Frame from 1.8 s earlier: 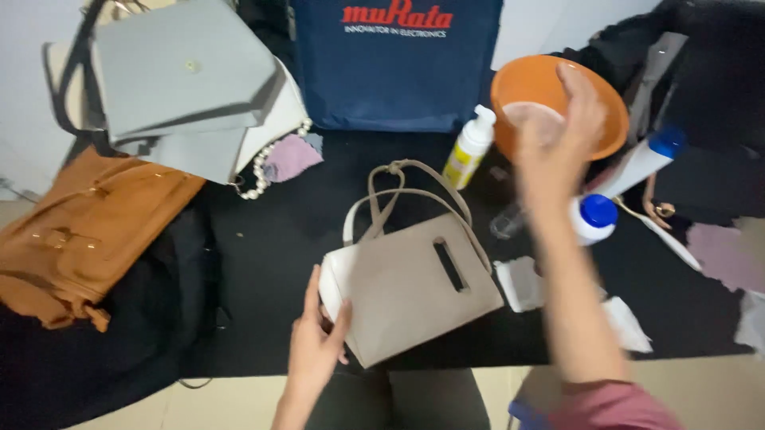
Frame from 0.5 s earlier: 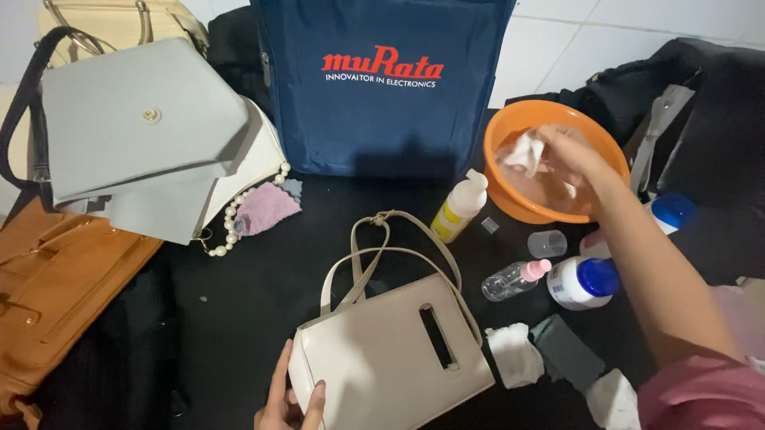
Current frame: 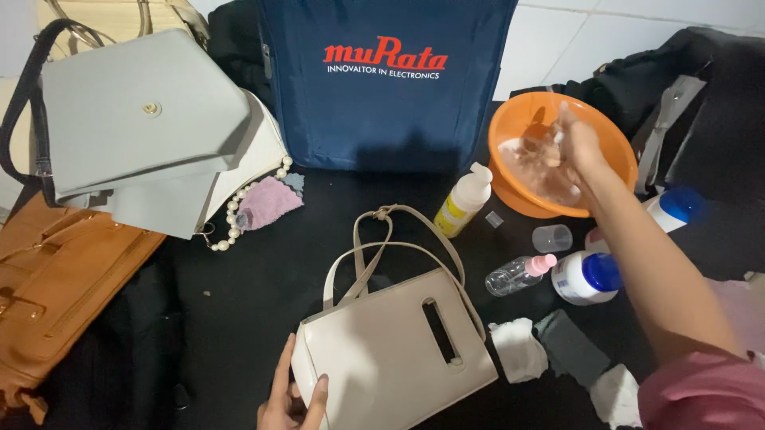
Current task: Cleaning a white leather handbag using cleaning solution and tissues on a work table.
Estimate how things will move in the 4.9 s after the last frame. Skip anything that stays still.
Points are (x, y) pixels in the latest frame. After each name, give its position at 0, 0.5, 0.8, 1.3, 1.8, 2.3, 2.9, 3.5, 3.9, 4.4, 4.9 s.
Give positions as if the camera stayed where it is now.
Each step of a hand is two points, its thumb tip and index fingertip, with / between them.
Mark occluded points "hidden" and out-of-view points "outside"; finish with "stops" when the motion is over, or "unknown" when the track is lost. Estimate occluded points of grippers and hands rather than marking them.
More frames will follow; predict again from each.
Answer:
white tissue: (558, 143) (567, 151) hidden hidden hidden (592, 120) (406, 335) (386, 338) (389, 357) (378, 353) (376, 360)
off-white leather handbag with slot handle: (396, 350) (396, 351) (395, 352) (395, 352) (397, 353) (396, 353) (400, 400) stops
left hand: (325, 379)/(287, 338) (323, 383)/(289, 338) (323, 382)/(288, 340) (322, 383)/(288, 340) (324, 381)/(291, 338) (305, 377)/(283, 335) (405, 347)/(402, 328) (354, 329)/(364, 329) (388, 346)/(389, 339) (372, 343)/(374, 345) (355, 342)/(357, 326)
right hand: (563, 100)/(563, 131) (580, 103)/(571, 135) (590, 96)/(589, 125) (635, 31)/(624, 54) (576, 99)/(579, 118) (599, 124)/(565, 105) (412, 342)/(417, 321) (410, 324)/(403, 327) (402, 363)/(411, 337) (402, 361)/(375, 343) (409, 348)/(384, 321)

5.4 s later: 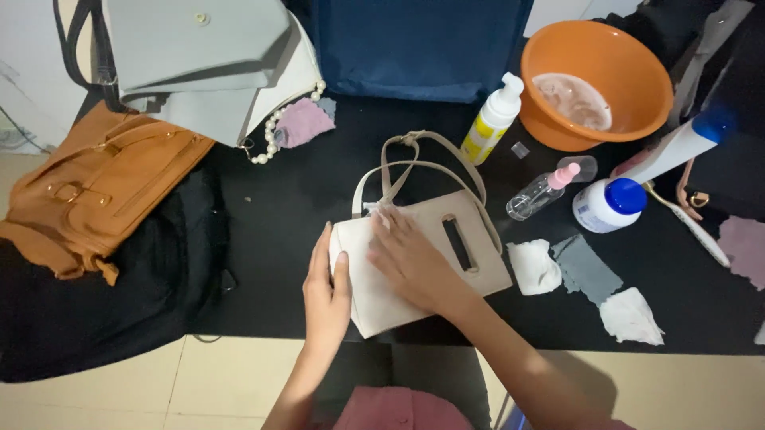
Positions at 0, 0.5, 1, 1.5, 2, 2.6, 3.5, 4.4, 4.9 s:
white tissue: (380, 215) (367, 219) (362, 231) (368, 272) (376, 300) (419, 310) (451, 259) (429, 270) (407, 278)
left hand: (339, 258)/(327, 228) (328, 254)/(331, 226) (328, 252)/(329, 220) (326, 256)/(329, 223) (339, 254)/(328, 223) (346, 254)/(335, 226) (370, 255)/(359, 232) (423, 263)/(412, 270) (402, 277)/(395, 280)
right hand: (368, 261)/(365, 233) (373, 264)/(362, 238) (355, 281)/(347, 250) (370, 309)/(353, 280) (380, 338)/(363, 310) (424, 352)/(405, 323) (473, 258)/(475, 226) outside (705, 107)/(715, 97)

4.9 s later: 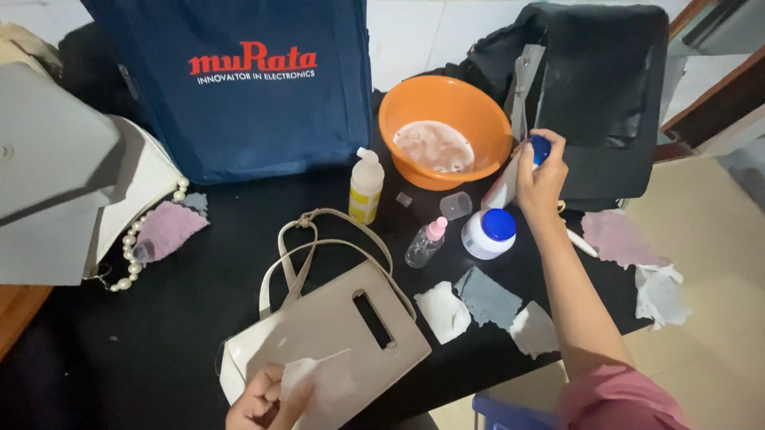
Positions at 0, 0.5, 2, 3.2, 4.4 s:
white tissue: (319, 379) (310, 379) (333, 338) (332, 339) (229, 399)
tall white bottle with blue flip cap: (515, 174) (531, 174) (419, 274) (424, 267) (589, 188)
left hand: (313, 380)/(306, 386) (303, 378)/(296, 384) (317, 350)/(329, 320) (318, 349)/(332, 318) (205, 427)/(225, 383)
right hand: (530, 146)/(535, 135) (564, 146)/(544, 134) (419, 270)/(382, 261) (421, 259)/(386, 256) (577, 173)/(631, 152)

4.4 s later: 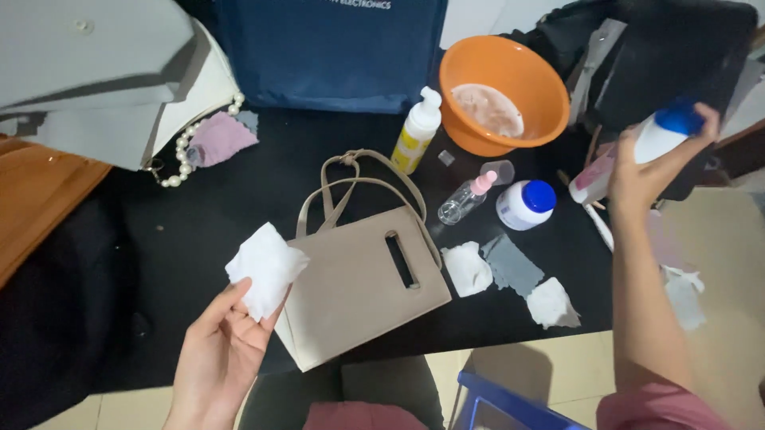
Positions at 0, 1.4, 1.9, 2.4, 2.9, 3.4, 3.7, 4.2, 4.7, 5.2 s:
white tissue: (265, 269) (337, 258) (308, 266) (283, 267) (305, 260) (350, 247) (301, 312) (320, 319) (306, 274) (305, 326)
tall white bottle with blue flip cap: (636, 152) (584, 164) stops
left hand: (245, 282)/(262, 258) (323, 264)/(299, 223) (262, 279)/(247, 264) (254, 278)/(252, 259) stops
right hand: (627, 135)/(693, 113) (431, 237)/(401, 251) (291, 349)/(278, 285) (289, 327)/(271, 280) (310, 314)/(289, 275) (348, 292)/(329, 266) (336, 336)/(310, 325) (342, 353)/(310, 331) (319, 308)/(290, 286) (336, 350)/(301, 338)

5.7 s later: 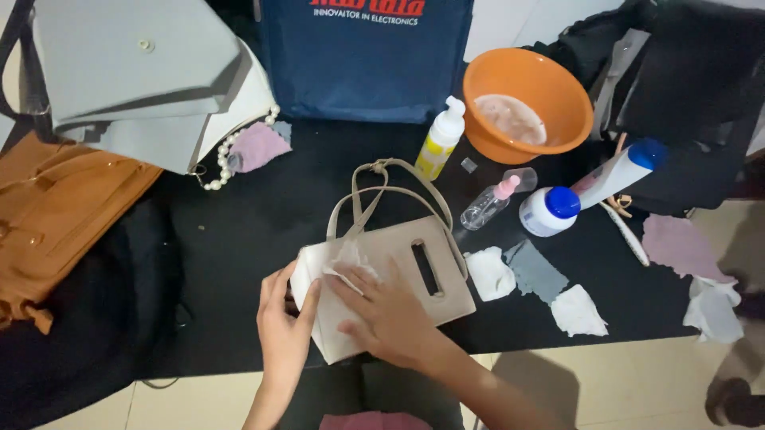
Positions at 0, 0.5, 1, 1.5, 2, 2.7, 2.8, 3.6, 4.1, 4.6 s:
white tissue: (349, 264) (352, 256) (335, 282) (340, 328) (359, 325) (435, 301) (411, 322) (336, 265) (334, 303) (341, 268)
left hand: (316, 283)/(301, 260) (314, 283)/(302, 258) (298, 279)/(305, 256) (295, 282)/(302, 259) (319, 287)/(305, 260) (320, 289)/(307, 259) (319, 289)/(307, 259) (301, 287)/(307, 259) (296, 287)/(303, 262) (316, 288)/(305, 264)
right hand: (341, 320)/(329, 275) (367, 307)/(341, 280) (343, 325)/(321, 295) (355, 370)/(323, 343) (358, 382)/(347, 343) (430, 348)/(428, 311) (399, 384)/(394, 334) (317, 323)/(305, 280) (321, 360)/(307, 315) (318, 318)/(313, 277)

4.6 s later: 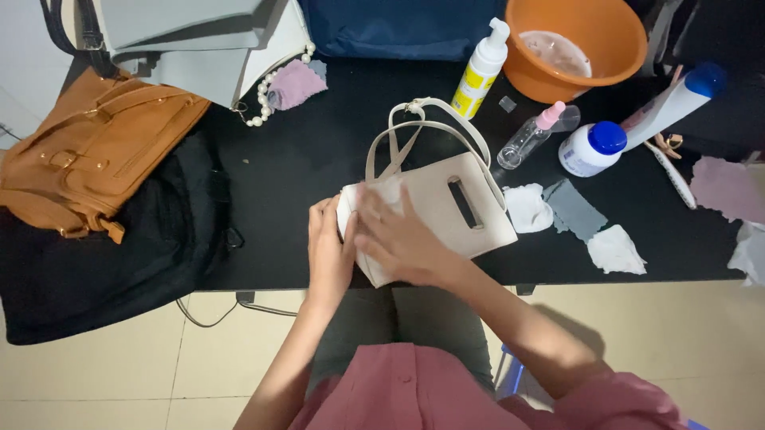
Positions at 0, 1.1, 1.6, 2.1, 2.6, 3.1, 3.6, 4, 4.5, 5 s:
white tissue: (378, 198) (397, 217) (408, 212) (420, 196) (426, 173) (395, 185) (376, 190) (395, 201) (447, 164) (434, 220)
right hand: (357, 243)/(351, 207) (385, 265)/(369, 227) (397, 256)/(391, 214) (410, 228)/(396, 208) (411, 214)/(400, 187) (395, 225)/(374, 200) (375, 228)/(357, 204) (401, 240)/(382, 215) (433, 208)/(421, 189) (434, 268)/(415, 240)

